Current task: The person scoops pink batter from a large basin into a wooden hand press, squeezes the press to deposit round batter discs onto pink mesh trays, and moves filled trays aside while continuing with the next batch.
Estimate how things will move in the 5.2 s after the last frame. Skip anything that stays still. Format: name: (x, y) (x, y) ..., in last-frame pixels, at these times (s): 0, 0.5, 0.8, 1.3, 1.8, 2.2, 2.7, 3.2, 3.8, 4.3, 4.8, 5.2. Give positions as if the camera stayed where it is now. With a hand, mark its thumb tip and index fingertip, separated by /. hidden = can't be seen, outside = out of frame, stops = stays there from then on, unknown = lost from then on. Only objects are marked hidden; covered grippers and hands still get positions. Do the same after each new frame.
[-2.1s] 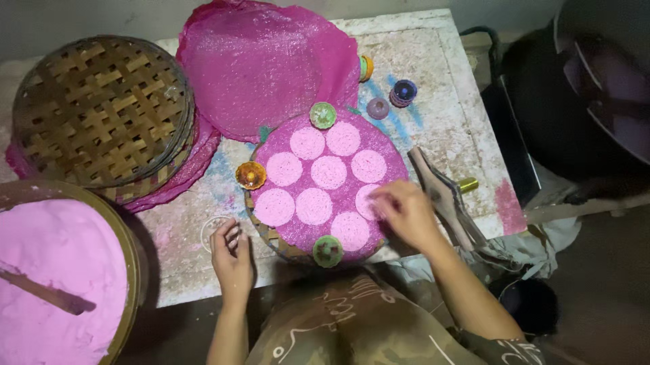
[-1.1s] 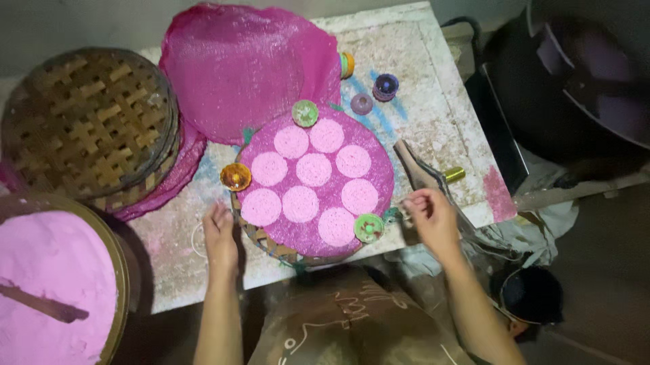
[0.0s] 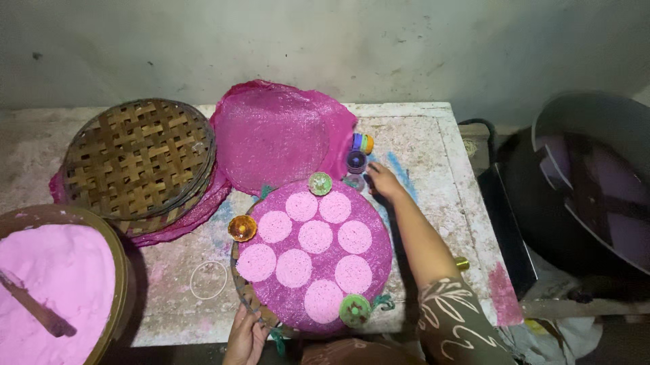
mesh-lined bamboo tray of nine pink discs: (312, 258) (273, 194) (331, 164) (394, 180) (419, 135) (417, 161) (428, 161) (421, 150) (422, 156) (404, 169) stops
bright green plastic cup: (354, 310) (324, 263) (351, 248) (395, 233) (386, 164) (389, 178) (393, 178) (387, 169) (388, 161) (369, 172) (372, 173) (359, 139)
pale green translucent cup: (320, 184) (290, 97) (375, 68) (446, 133) (487, 115) (476, 152) (489, 153) (480, 138) (479, 135) (454, 148) (454, 140) (454, 135)
orange translucent cup: (242, 228) (180, 153) (252, 94) (359, 114) (422, 75) (423, 111) (436, 108) (424, 94) (425, 98) (409, 107) (409, 107) (408, 101)
mauve plastic cup: (354, 181) hidden hidden hidden (346, 193) stops
stack of multicolored cups: (363, 144) (363, 144) (363, 144) (363, 144) (363, 144) (363, 144) (363, 144) (351, 146) (336, 149) (337, 159) stops
green tray string: (276, 340) (246, 316) (270, 315) (318, 276) (314, 180) (310, 166) (314, 167) (341, 161) (355, 107) stops
left hand: (257, 312)/(255, 288) (190, 270)/(195, 256) (230, 219)/(241, 198) (319, 169)/(339, 168) (316, 140)/(327, 141) (309, 145)/(318, 145) (316, 164)/(325, 161) (332, 160)/(343, 157) (338, 154)/(343, 147) (354, 171)/(353, 149) (375, 180)/(371, 154) (363, 139)/(360, 113)
right hand: (363, 165)/(363, 161) (383, 321)/(339, 321) (457, 270)/(413, 251) (469, 242)/(465, 218) (446, 185)/(463, 170) (435, 200)/(454, 191) (435, 201)/(457, 187) (429, 194)/(449, 176) (428, 190)/(446, 178) (428, 198)/(431, 193) (440, 140)/(468, 127) (403, 97)/(416, 80)

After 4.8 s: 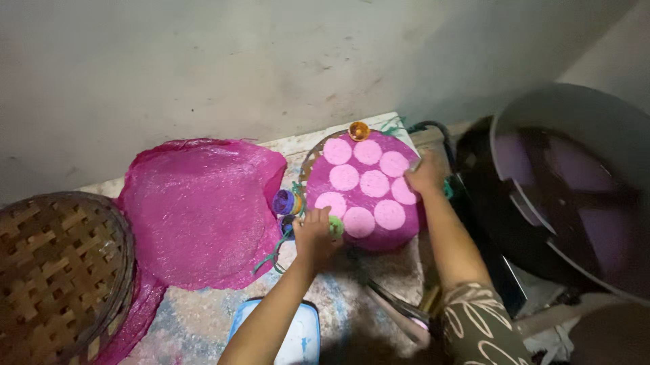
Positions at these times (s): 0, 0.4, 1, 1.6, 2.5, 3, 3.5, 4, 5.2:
bright green plastic cup: (334, 226) (310, 182) (322, 202) stops
pale green translucent cup: (415, 166) (415, 161) (411, 164) (423, 219) (438, 250) stops
orange translucent cup: (359, 131) (354, 124) (372, 139) stops
wooden hand press with brass nozzle: (406, 314) (406, 314) (406, 314) (406, 314) (406, 314) (406, 314) (406, 314) (406, 314) (444, 350)
round woven bamboo tray: (56, 272) (56, 272) (56, 272) (56, 272) (53, 281) (30, 276) (113, 308) (246, 360) (271, 357)
round pink mesh sheet: (201, 213) (201, 213) (201, 213) (201, 213) (204, 229) (99, 216) outside outside outside
left hand: (339, 237)/(327, 207) (314, 186)/(303, 158) (288, 227)/(272, 200) (217, 348)/(192, 330) outside outside outside outside outside
right hand: (401, 167)/(427, 146) (347, 127)/(357, 104) (397, 172)/(411, 152) (415, 230)/(429, 193) (159, 250)/(169, 244) outside unknown

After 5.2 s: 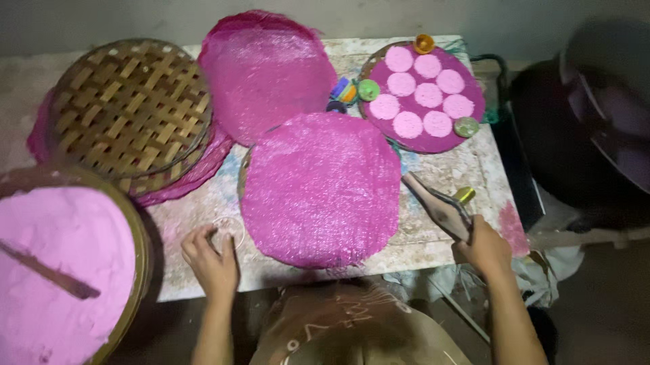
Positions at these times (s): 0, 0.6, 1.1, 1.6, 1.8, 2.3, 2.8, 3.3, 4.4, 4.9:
white ring mold: (227, 234) (274, 219) (300, 205) stops
wooden hand press with brass nozzle: (447, 211) (428, 164) (323, 309) outside (20, 353) outside outside outside outside outside
wooden batter spatula: (51, 272) (51, 272) (51, 272) (51, 272) (51, 272) (12, 244) outside (13, 294) outside outside
left hand: (230, 237)/(213, 228) (249, 228)/(244, 222) (310, 334)/(309, 313) outside outside outside outside outside outside outside
right hand: (458, 245)/(477, 219) (419, 206)/(408, 208) (345, 299)/(319, 273) outside/(142, 334) (21, 284)/outside (21, 268)/(19, 243) outside outside outside outside

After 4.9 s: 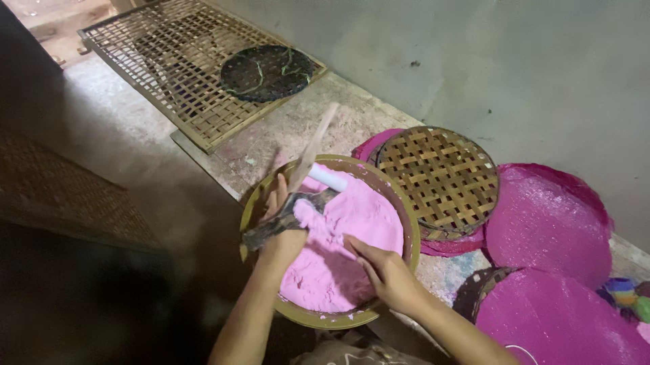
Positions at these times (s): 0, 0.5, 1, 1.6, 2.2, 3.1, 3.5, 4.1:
wooden hand press with brass nozzle: (297, 205) (330, 239) (314, 224) (322, 229) (305, 211) (493, 359) outside outside
wooden batter spatula: (337, 244) (343, 247) (341, 213) (342, 207) (339, 229) (327, 253) stops
left hand: (308, 216)/(283, 176) (337, 249)/(338, 214) (322, 234)/(308, 201) (319, 230)/(302, 191) (315, 223)/(295, 187) outside/(494, 351) outside (597, 353)/(621, 335)
right hand: (358, 257)/(346, 232) (371, 261)/(361, 246) (385, 248)/(395, 240) (370, 248)/(363, 228) (364, 259)/(351, 233) outside outside outside

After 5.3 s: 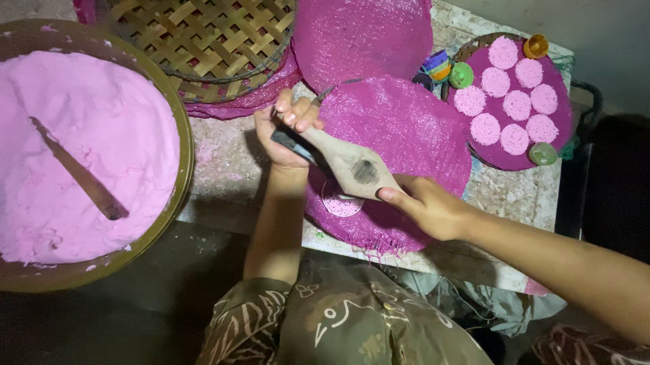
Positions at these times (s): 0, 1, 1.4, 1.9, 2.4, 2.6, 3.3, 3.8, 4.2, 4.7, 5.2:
white ring mold: (342, 197) (342, 197) (343, 196) (339, 151) (337, 168) (345, 182) stops
wooden hand press with brass nozzle: (353, 170) (362, 190) (446, 190) (489, 192) (483, 201) (474, 196) (355, 169) (365, 163) (349, 169) (359, 159) (409, 161)
left hand: (267, 110)/(280, 114) (293, 136)/(307, 127) (359, 221)/(329, 172) (344, 170)/(307, 127) (334, 196)/(334, 187) (346, 206)/(346, 196) (246, 110)/(277, 125) (269, 103)/(293, 121) (254, 104)/(279, 125) (267, 98)/(288, 118) (339, 198)/(328, 144)
right hand: (382, 191)/(378, 184) (402, 218)/(386, 185) (481, 254)/(437, 209) (514, 258)/(475, 204) (504, 259)/(462, 214) (497, 256)/(459, 211) (386, 184)/(390, 192) (389, 178)/(402, 177) (375, 180)/(378, 184) (384, 173)/(391, 175) (448, 208)/(418, 195)

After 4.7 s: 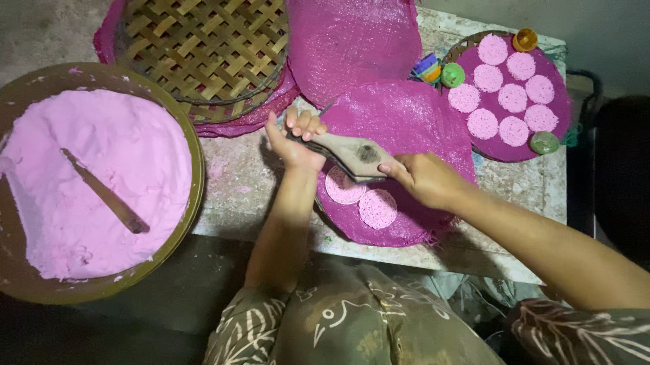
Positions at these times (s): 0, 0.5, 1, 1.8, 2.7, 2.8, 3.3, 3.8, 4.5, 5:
white ring mold: (345, 185) (346, 184) (348, 139) (344, 121) stops
wooden hand press with brass nozzle: (355, 157) (401, 153) (473, 173) (343, 312) outside outside outside outside outside outside
wooden batter spatula: (105, 192) (105, 192) (105, 192) (105, 192) (35, 150) (3, 169) (92, 216) outside outside (19, 189)
left hand: (266, 109)/(286, 125) (341, 197)/(327, 147) (365, 175)/(354, 103) (262, 296)/(264, 289) outside outside outside outside outside outside
right hand: (379, 167)/(388, 170) (440, 193)/(414, 186) (478, 220)/(455, 216) (441, 352)/(434, 312) (94, 154)/(89, 141) (65, 158)/(52, 150) (122, 217)/(115, 213) (52, 149)/(41, 147) (55, 212)/outside (89, 176)/(68, 163)

